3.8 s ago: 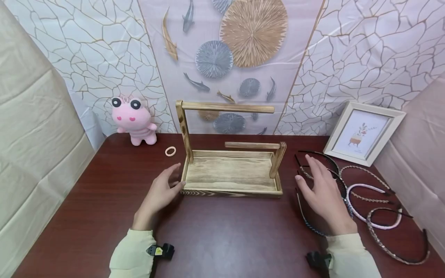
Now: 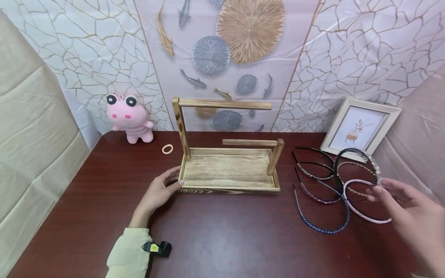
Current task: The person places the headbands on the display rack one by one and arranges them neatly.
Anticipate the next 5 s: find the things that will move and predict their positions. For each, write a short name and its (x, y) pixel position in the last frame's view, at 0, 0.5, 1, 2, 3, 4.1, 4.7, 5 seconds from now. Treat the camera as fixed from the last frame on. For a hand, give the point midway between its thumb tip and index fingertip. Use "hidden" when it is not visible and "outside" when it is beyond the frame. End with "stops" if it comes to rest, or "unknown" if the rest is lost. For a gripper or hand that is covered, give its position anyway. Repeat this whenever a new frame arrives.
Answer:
rhinestone toothed headband: (370, 161) (343, 129) (324, 106) (229, 105) (189, 110) (188, 116) stops
right hand: (378, 185) (343, 156) (321, 138) (231, 127) (192, 127) (209, 129) (272, 141) (313, 156)

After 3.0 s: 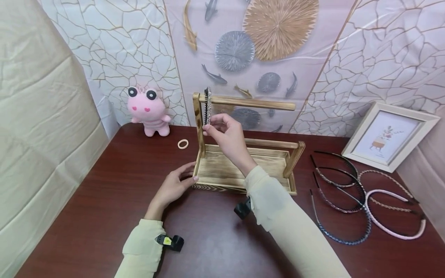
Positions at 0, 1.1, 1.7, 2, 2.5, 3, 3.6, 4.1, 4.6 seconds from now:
pink headband: (371, 216) (371, 216) (371, 216) (371, 216) (371, 216) (371, 216) (377, 216) (387, 212) (402, 189)
right hand: (211, 124) (229, 127) (295, 144) (339, 162) (393, 205) (406, 228) (397, 234) (409, 228) (410, 204)

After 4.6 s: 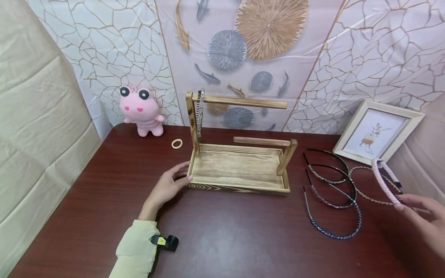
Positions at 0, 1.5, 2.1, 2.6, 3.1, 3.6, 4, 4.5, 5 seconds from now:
pink headband: (381, 180) (325, 107) (274, 103) (240, 108) (218, 111) (214, 113) stops
right hand: (398, 198) (326, 131) (277, 122) (243, 123) (223, 123) (220, 124) (221, 124) (251, 131) (308, 148)

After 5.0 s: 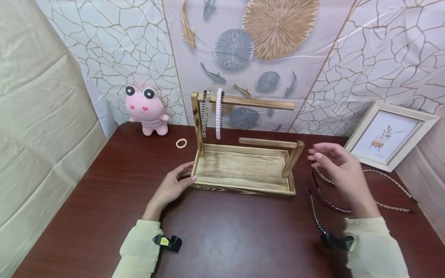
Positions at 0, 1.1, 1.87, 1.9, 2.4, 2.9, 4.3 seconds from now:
thin gold braided headband: (369, 171) (369, 171) (362, 173) (362, 173) (366, 174) hidden (343, 116)
right hand: (316, 151) (380, 199) (380, 206) (381, 206) (383, 200) unknown

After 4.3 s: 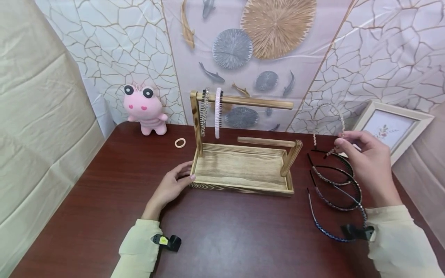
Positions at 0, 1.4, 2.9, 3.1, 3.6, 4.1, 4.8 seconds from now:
thin gold braided headband: (340, 115) (252, 103) (231, 115) stops
right hand: (339, 138) (257, 124) (258, 127) (282, 132) (342, 170) (360, 203) (364, 214)

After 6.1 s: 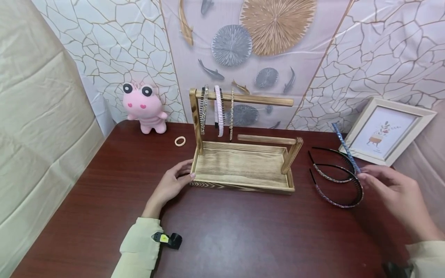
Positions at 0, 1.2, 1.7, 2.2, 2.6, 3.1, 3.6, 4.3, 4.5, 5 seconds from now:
blue beaded headband: (346, 147) (303, 95) (265, 101) (250, 104) (245, 105) stops
right hand: (363, 174) (305, 122) (270, 121) (254, 122) (249, 121) (249, 121) (268, 121) (339, 151) (354, 165) (362, 185)

